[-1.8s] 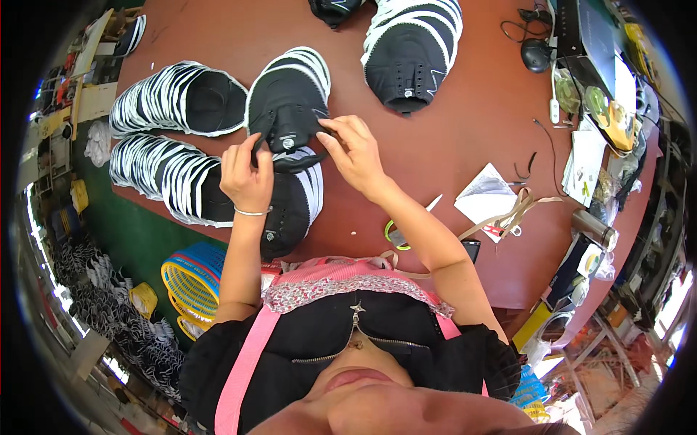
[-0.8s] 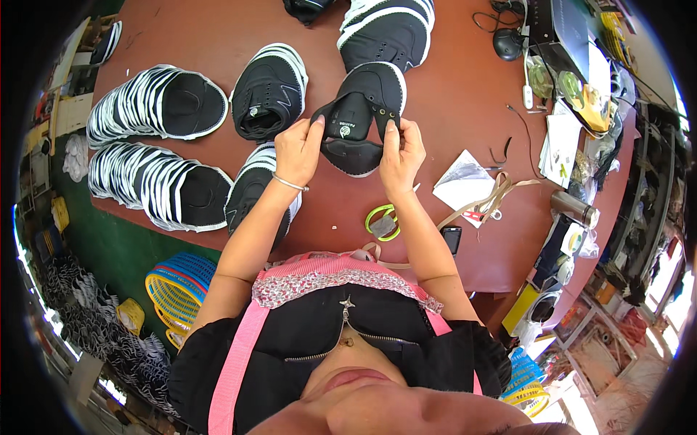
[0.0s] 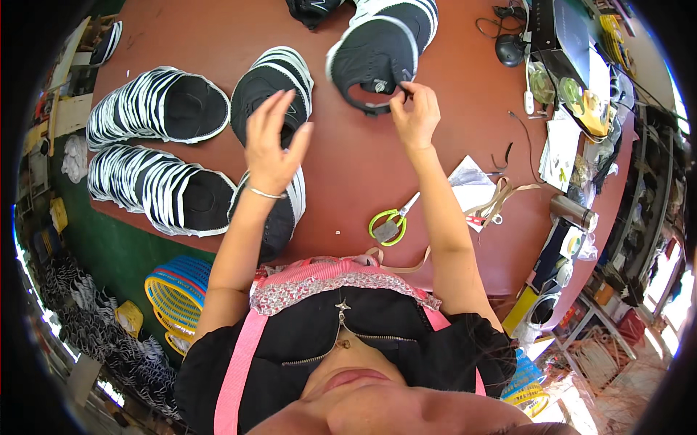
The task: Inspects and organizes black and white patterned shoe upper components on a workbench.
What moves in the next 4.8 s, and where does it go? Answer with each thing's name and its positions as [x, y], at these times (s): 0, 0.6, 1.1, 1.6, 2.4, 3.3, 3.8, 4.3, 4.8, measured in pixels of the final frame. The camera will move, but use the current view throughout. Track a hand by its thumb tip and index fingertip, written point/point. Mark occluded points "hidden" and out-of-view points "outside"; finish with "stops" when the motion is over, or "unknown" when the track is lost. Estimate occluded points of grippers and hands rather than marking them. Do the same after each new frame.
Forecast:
black shoe upper with white edging: [372, 64] [277, 118] [275, 92] hidden hidden hidden hidden hidden hidden
short stack of black and white shoe uppers: [273, 89] [273, 89] [277, 86] [235, 105] [225, 111] stops
short stack of black and white shoe uppers: [272, 213] [272, 213] [272, 213] [272, 213] [274, 196] [199, 190] [203, 179] stops
left hand: [306, 126]/[291, 93] [251, 132]/[247, 127] [281, 133]/[272, 102] [183, 109]/[188, 114] [267, 249]/[254, 234] [226, 182]/[223, 158] [205, 118]/[223, 100] [229, 124]/[234, 113] [295, 129]/[303, 111]
right hand: [401, 94]/[405, 86] [321, 131]/[323, 120] [323, 86]/[310, 91] [214, 119]/[221, 107] [311, 180]/[303, 184] [187, 196]/[197, 185] [186, 202]/[189, 193] outside [327, 24]/[329, 1]

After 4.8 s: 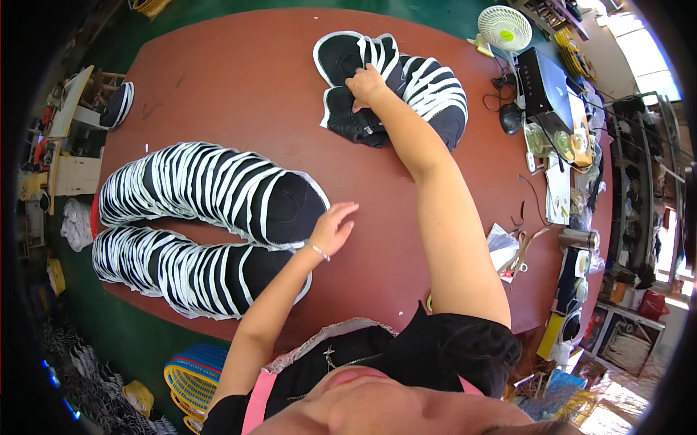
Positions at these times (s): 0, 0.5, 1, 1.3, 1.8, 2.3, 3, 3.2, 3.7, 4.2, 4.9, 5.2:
loose stack of black and white shoe uppers: [355, 89] [376, 228] [381, 241] [384, 227] [385, 232] [410, 254] [421, 293] [425, 288] stops
black shoe upper with white edging: hidden [371, 237] [374, 256] [372, 249] [346, 280] [341, 270] [383, 229] stops
black shoe upper with white edging: hidden hidden hidden hidden hidden [408, 264] [409, 298] [405, 295] [405, 299] [335, 301] [341, 326] hidden
black shoe upper with white edging: hidden hidden hidden hidden hidden hidden hidden hidden hidden [411, 286] [390, 334] [348, 323]
black shoe upper with white edging: hidden hidden hidden hidden hidden hidden hidden hidden hidden hidden [428, 292] [413, 283]
left hand: [351, 224]/[357, 206] [362, 280]/[355, 266] [369, 285]/[358, 277] [344, 263]/[336, 253] [322, 302]/[317, 295] [319, 292]/[314, 283] [396, 317]/[394, 301] [377, 308]/[367, 293] [376, 307]/[368, 295] [326, 320]/[336, 308] [358, 341]/[359, 332] [320, 331]/[318, 322]
right hand: [356, 114]/[355, 89] [380, 219]/[382, 212] [386, 297]/[401, 275] [392, 266]/[396, 263] [384, 265]/[395, 235] [438, 263]/[427, 239] [418, 317]/[428, 302] [422, 298]/[424, 290] [427, 291]/[424, 284] [414, 303]/[423, 287] [426, 311]/[427, 305] [422, 297]/[433, 282]

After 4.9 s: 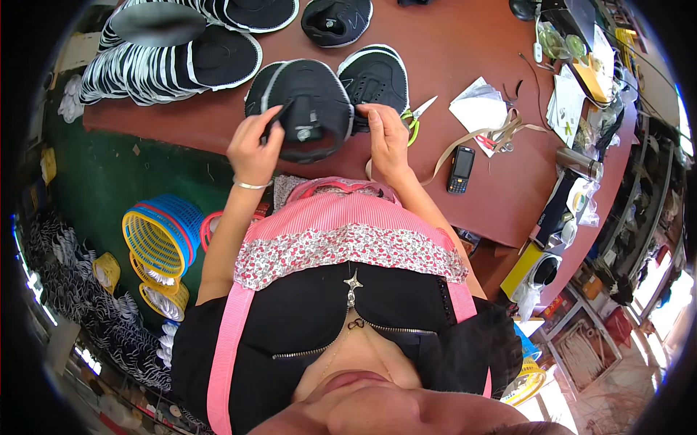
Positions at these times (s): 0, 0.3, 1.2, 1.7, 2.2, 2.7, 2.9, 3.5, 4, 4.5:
black shoe upper with white edging: [308, 109] [275, 109] [282, 100] stops
black shoe upper with white edging: [374, 89] [365, 94] [296, 36] outside outside outside hidden hidden hidden hidden
black shoe upper with white edging: hidden hidden [368, 93] [372, 94] [369, 100] [362, 47] outside outside outside hidden
black shoe upper with white edging: hidden hidden hidden hidden hidden [382, 97] [368, 83] [367, 94] [368, 27] outside
left hand: [275, 122]/[278, 107] [250, 130]/[251, 117] [253, 31]/[252, 23] outside [343, 81]/[348, 66] [321, 44]/[324, 32] outside [341, 84]/[345, 68] [319, 27]/[326, 13] outside
right hand: [367, 113]/[370, 108] [375, 119]/[390, 105] [363, 122]/[377, 104] [377, 122]/[386, 115] [407, 101]/[402, 104] [385, 97]/[392, 91] [382, 105]/[392, 95] [399, 102]/[395, 105] [396, 90]/[400, 82] [375, 106]/[382, 100]

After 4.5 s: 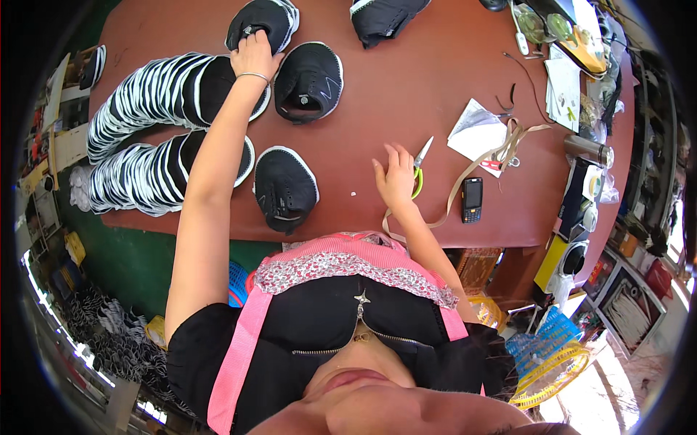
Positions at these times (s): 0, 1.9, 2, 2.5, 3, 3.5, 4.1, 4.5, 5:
black shoe upper with white edging: [262, 25] [222, 33] stops
curved stack of black and white shoe uppers: [387, 18] [379, 157] [384, 168] stops
black shoe upper with white edging: hidden [383, 182] [382, 184] [386, 188] [389, 198] [379, 199] [299, 110] [299, 110] hidden
black shoe upper with white edging: hidden hidden hidden hidden hidden hidden [394, 190] [392, 185] [322, 145]
left hand: [279, 52]/[262, 34] [346, 195]/[341, 178] [342, 191]/[340, 175] [343, 186]/[346, 167] [387, 236]/[382, 220] [372, 241]/[372, 233] [339, 165]/[332, 144] [357, 181]/[359, 164] [274, 154]/[274, 142]
right hand: [376, 163]/[382, 155] [398, 195]/[393, 173] [398, 194]/[395, 173] [403, 197]/[398, 176] [394, 214]/[397, 215] [410, 196]/[413, 180] [395, 211]/[407, 191] [413, 193]/[417, 194] [411, 201]/[418, 191]

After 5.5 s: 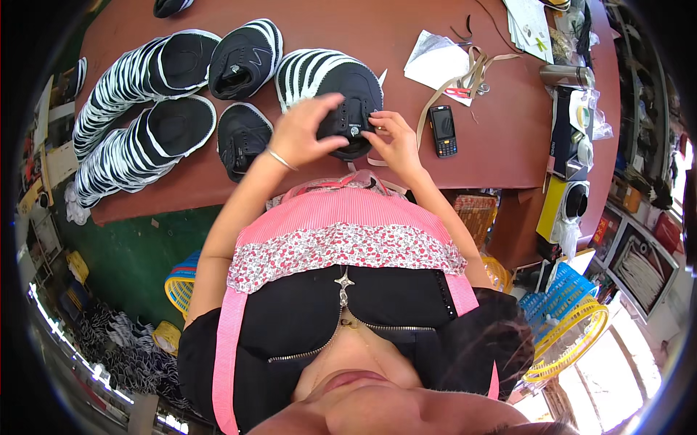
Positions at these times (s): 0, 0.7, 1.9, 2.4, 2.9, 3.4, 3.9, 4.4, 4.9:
curved stack of black and white shoe uppers: [330, 96] [330, 96] [330, 96] [330, 96] [330, 96] [330, 96] [330, 96] [330, 96] [313, 95]
black shoe upper with white edging: [348, 109] [345, 105] [336, 88] [340, 86] [260, 77] [240, 62] stops
black shoe upper with white edging: hidden hidden hidden hidden [347, 105] [343, 107] [341, 108] [328, 115] [312, 111]
red thread snips: [458, 92] [458, 92] [457, 90] [370, 100] [482, 131] stops
left hand: [325, 121]/[326, 93] [347, 143]/[341, 122] [336, 117]/[320, 98] [349, 113]/[334, 95] [278, 125]/[276, 115] [335, 127]/[332, 107] [312, 107]/[313, 100] [332, 161]/[329, 116] [314, 151]/[302, 115]
right hand: [368, 133]/[373, 117] [380, 113]/[374, 112] [451, 96]/[448, 88] [360, 106]/[375, 99] [479, 126]/[485, 134] [361, 130]/[367, 115] [377, 117]/[375, 113] [374, 120]/[372, 118] [349, 105]/[346, 105]

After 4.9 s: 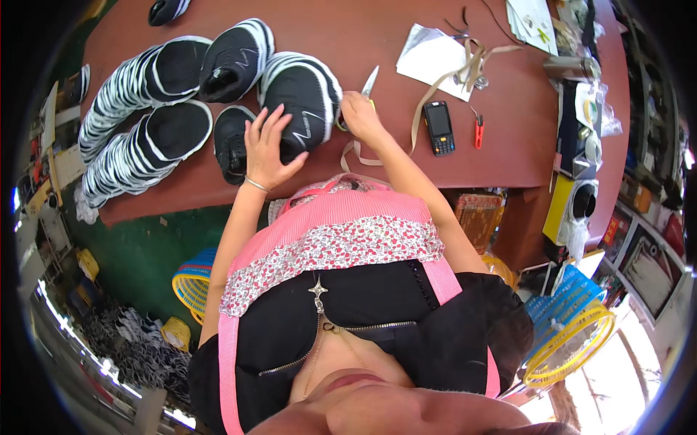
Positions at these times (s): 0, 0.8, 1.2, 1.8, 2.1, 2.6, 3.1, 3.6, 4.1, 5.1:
black shoe upper with white edging: [300, 112] [314, 123] [315, 125] [309, 131] [307, 135] [228, 66] [228, 66] hidden hidden hidden
black shoe upper with white edging: hidden hidden hidden hidden hidden [319, 121] [318, 118] [222, 64] [227, 71] hidden
black shoe upper with white edging: hidden hidden hidden hidden hidden hidden hidden [313, 113] [313, 112] [226, 73]
small grey rubbing block: [343, 117] [317, 83] [316, 90] [369, 75] [361, 76] stops
left hand: [305, 152]/[291, 116] [337, 147]/[326, 109] [337, 143]/[327, 106] [313, 179]/[300, 166] [288, 179]/[289, 170] [273, 107]/[263, 81] [290, 123]/[288, 100] [188, 104]/[188, 83] [300, 132]/[293, 109] [200, 76]/[197, 64]
right hand: [341, 104]/[339, 104] [307, 95]/[317, 87] [312, 94]/[321, 85] [371, 84]/[379, 81] [356, 116]/[351, 120] [336, 146]/[344, 124] [356, 113]/[352, 113] [342, 125]/[346, 112] [341, 124]/[343, 116] [334, 121]/[333, 104]

